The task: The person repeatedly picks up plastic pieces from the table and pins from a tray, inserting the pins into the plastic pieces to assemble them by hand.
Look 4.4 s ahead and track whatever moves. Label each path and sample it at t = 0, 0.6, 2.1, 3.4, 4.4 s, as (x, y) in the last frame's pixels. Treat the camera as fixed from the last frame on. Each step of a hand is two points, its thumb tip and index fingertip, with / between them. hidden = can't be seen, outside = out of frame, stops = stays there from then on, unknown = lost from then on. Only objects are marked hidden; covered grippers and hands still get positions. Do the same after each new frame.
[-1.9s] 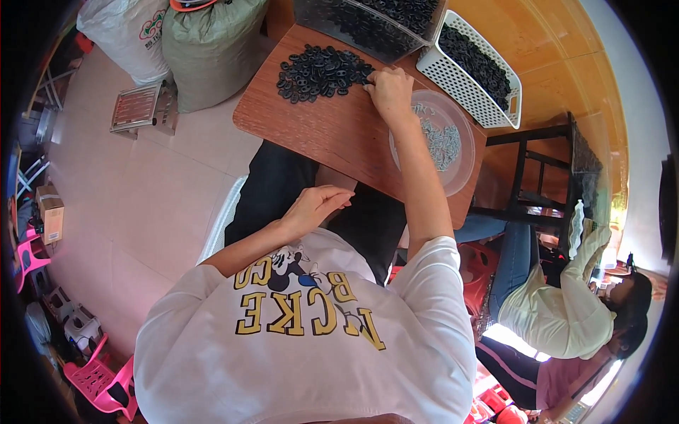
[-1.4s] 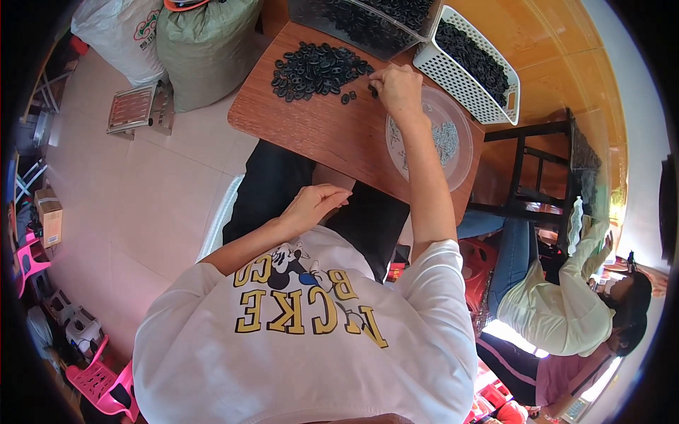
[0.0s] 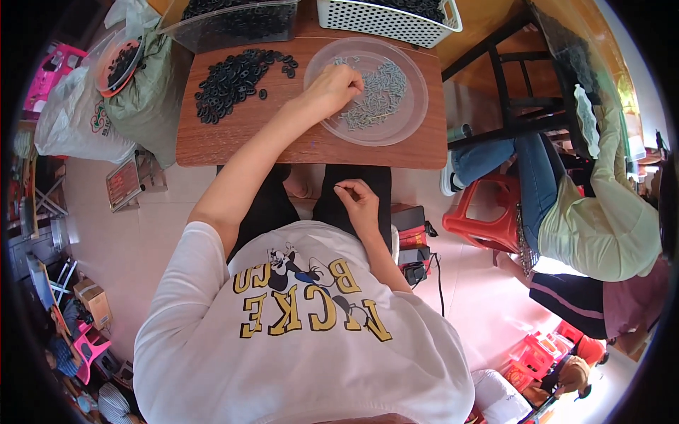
black oval plastic piece: (337, 185) (332, 186) (326, 136) (329, 145) (316, 154)
small silver metal pin: hidden hidden (320, 137) (326, 145) (313, 152)
left hand: (356, 90)/(356, 87) (366, 90)/(365, 87) (311, 129)/(319, 129) (318, 139)/(324, 139) (307, 152)/(308, 135)
right hand: (336, 190)/(337, 187) (334, 189)/(336, 183) (332, 140)/(330, 128) (334, 149)/(334, 139) (321, 156)/(320, 152)

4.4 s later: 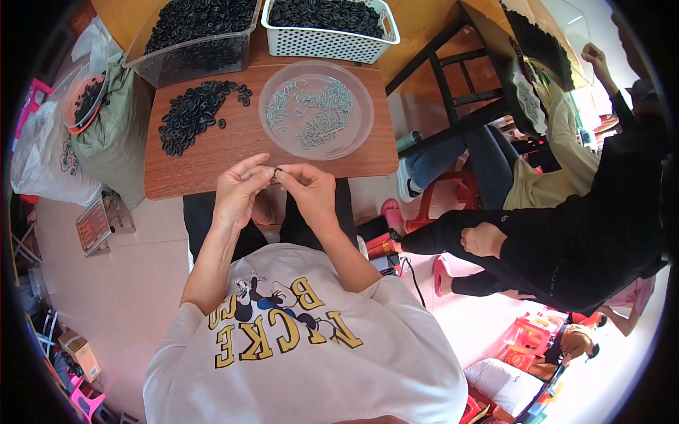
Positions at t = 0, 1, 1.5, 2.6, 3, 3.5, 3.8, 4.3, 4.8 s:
black oval plastic piece: (277, 173) (282, 171) (281, 172) (264, 162) (265, 163) (266, 166) (266, 167) (266, 171) (263, 176)
black oval plastic piece: (222, 123) (222, 123) (229, 120) (255, 154) (261, 155) (263, 158) (264, 163) (265, 166) (261, 172)
small silver metal pin: (274, 172) (277, 170) (276, 172) (262, 159) (263, 160) hidden hidden hidden hidden
left hand: (268, 172)/(267, 156) (249, 168)/(249, 153) (227, 125)/(227, 116) (245, 158)/(251, 149) (250, 159)/(254, 153) (256, 164)/(258, 156) (260, 173)/(260, 160) (262, 182)/(259, 164) (256, 185)/(254, 169)
right hand: (281, 174)/(280, 170) (285, 173)/(283, 166) (284, 176)/(284, 168) (270, 162)/(270, 155) (272, 163)/(272, 157) (272, 165)/(271, 159) (271, 170)/(270, 153) (271, 175)/(267, 156) (266, 182)/(263, 163)

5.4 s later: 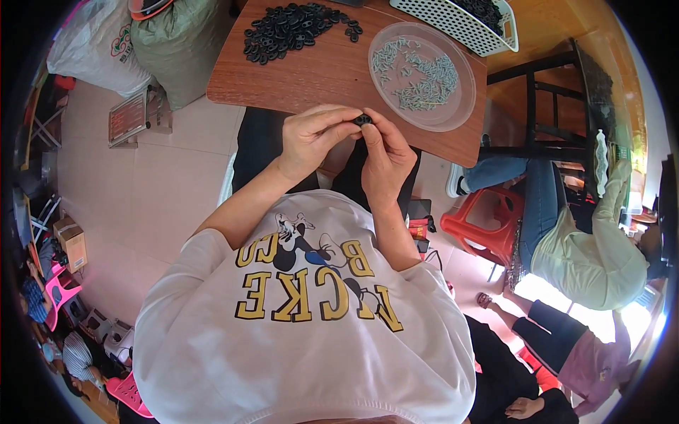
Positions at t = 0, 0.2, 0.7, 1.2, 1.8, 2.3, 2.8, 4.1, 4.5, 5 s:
black oval plastic piece: (363, 122) (356, 115) (442, 39) hidden hidden hidden hidden hidden hidden hidden
black oval plastic piece: (363, 119) (356, 111) (442, 37) hidden hidden hidden hidden hidden hidden hidden
black oval plastic piece: hidden hidden hidden hidden hidden hidden (369, 158) (401, 111) (369, 110) (369, 113)
left hand: (353, 127)/(356, 110) (348, 122)/(351, 103) (314, 113)/(321, 105) (322, 157)/(327, 153) (315, 166)/(321, 162) (309, 159)/(314, 155) (396, 77)/(396, 71) (367, 108)/(373, 104) (353, 103)/(359, 100) (355, 107)/(358, 98)
right hand: (365, 127)/(367, 110) (358, 125)/(363, 106) (452, 53)/(459, 37) (449, 45)/(452, 37) (353, 30)/(355, 29) (325, 54)/(321, 52) (370, 163)/(371, 159) (406, 116)/(404, 106) (376, 116)/(375, 103) (374, 119)/(374, 110)

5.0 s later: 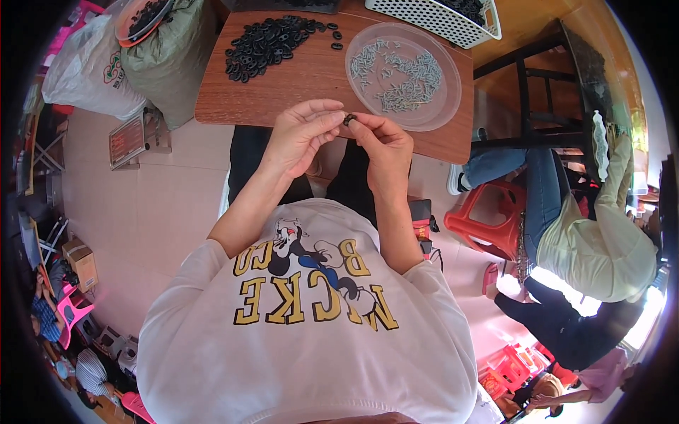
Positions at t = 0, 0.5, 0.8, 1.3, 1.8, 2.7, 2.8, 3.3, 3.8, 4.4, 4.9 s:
black oval plastic piece: (349, 119) (350, 121) (352, 122) (346, 121) (348, 129) (364, 159) (359, 163) (348, 151) (338, 107) (339, 114) (340, 120)
black oval plastic piece: (336, 46) (336, 46) (336, 46) (336, 46) (336, 46) (336, 46) (336, 46) (326, 66) (326, 96) (338, 110) (338, 116)
small silver metal pin: (346, 118) (347, 120) (349, 122) (343, 121) (342, 127) (362, 155) (358, 160) (347, 147) (336, 103) hidden hidden
left hand: (334, 115)/(338, 105) (337, 119)/(340, 108) (341, 122)/(343, 109) (334, 119)/(336, 104) (338, 127)/(337, 107) (316, 52)/(315, 44) (326, 44)/(325, 35) (323, 73)/(323, 66) (314, 98)/(320, 89) (328, 117)/(336, 103) (331, 131)/(335, 109)
right hand: (355, 125)/(355, 115) (357, 127)/(357, 118) (356, 127)/(357, 122) (350, 128)/(351, 122) (352, 138)/(355, 131) (370, 159)/(368, 148) (364, 165)/(363, 157) (353, 155)/(351, 148) (346, 107)/(346, 100) (343, 119)/(345, 99) (342, 128)/(344, 106)

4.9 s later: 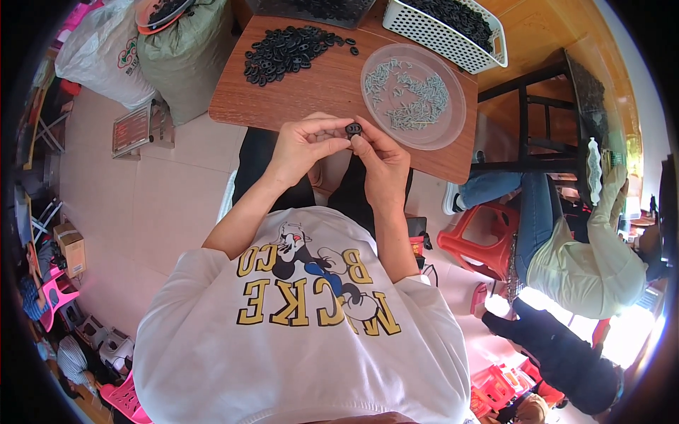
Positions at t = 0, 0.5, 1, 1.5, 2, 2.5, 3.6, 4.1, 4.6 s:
black oval plastic piece: hidden hidden hidden hidden hidden hidden (335, 79) (360, 175) (363, 183)
left hand: (344, 142)/(349, 121) (341, 148)/(344, 127) (341, 147)/(345, 130) (343, 146)/(349, 128) (424, 326)/(427, 323) (404, 325)/(411, 334) (305, 148)/(315, 145) (378, 82)/(379, 77) (389, 84)/(392, 81)
right hand: (355, 140)/(358, 119) (347, 149)/(352, 125) (347, 150)/(354, 126) (354, 143)/(361, 123) (498, 27)/(502, 15) (412, 64)/(406, 56) (338, 86)/(344, 83) (359, 180)/(361, 172) (368, 187)/(366, 177)

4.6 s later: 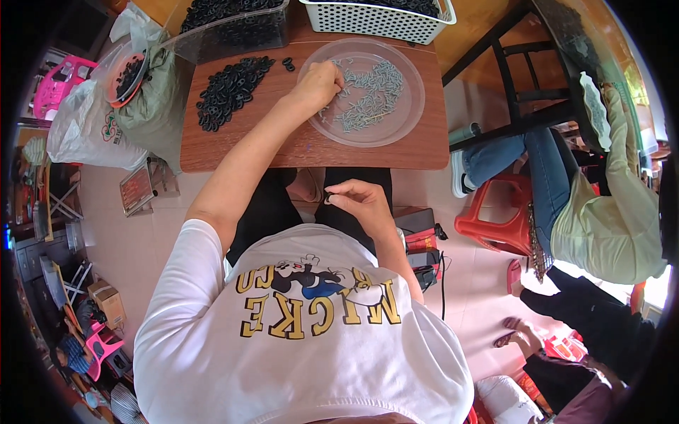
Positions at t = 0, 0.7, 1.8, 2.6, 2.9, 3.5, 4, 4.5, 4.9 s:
black oval plastic piece: (327, 197) (354, 141) (305, 147) (310, 152) (325, 149) (326, 153) (292, 146) (296, 152) (299, 153)
black oval plastic piece: (290, 68) (290, 68) (290, 68) (290, 68) (290, 68) (281, 86) (279, 136) (294, 137) (285, 139)
small silver metal pin: hidden (324, 104) (301, 146) (306, 153) (318, 146) (321, 151) (288, 143) (296, 147) (299, 147)
left hand: (337, 87)/(339, 83) (313, 103)/(322, 104) (286, 146)/(291, 128) (296, 152)/(300, 135) (282, 116)/(284, 106) (280, 89)/(280, 79) (266, 135)/(275, 125) (279, 143)/(287, 133) (273, 144)/(283, 132)
right hand: (333, 201)/(328, 191) (354, 144)/(352, 137) (312, 150)/(309, 141) (312, 156)/(313, 149) (327, 153)/(327, 146) (331, 157)/(331, 149) (297, 148)/(296, 138) (302, 153)/(301, 147) (304, 157)/(303, 149)

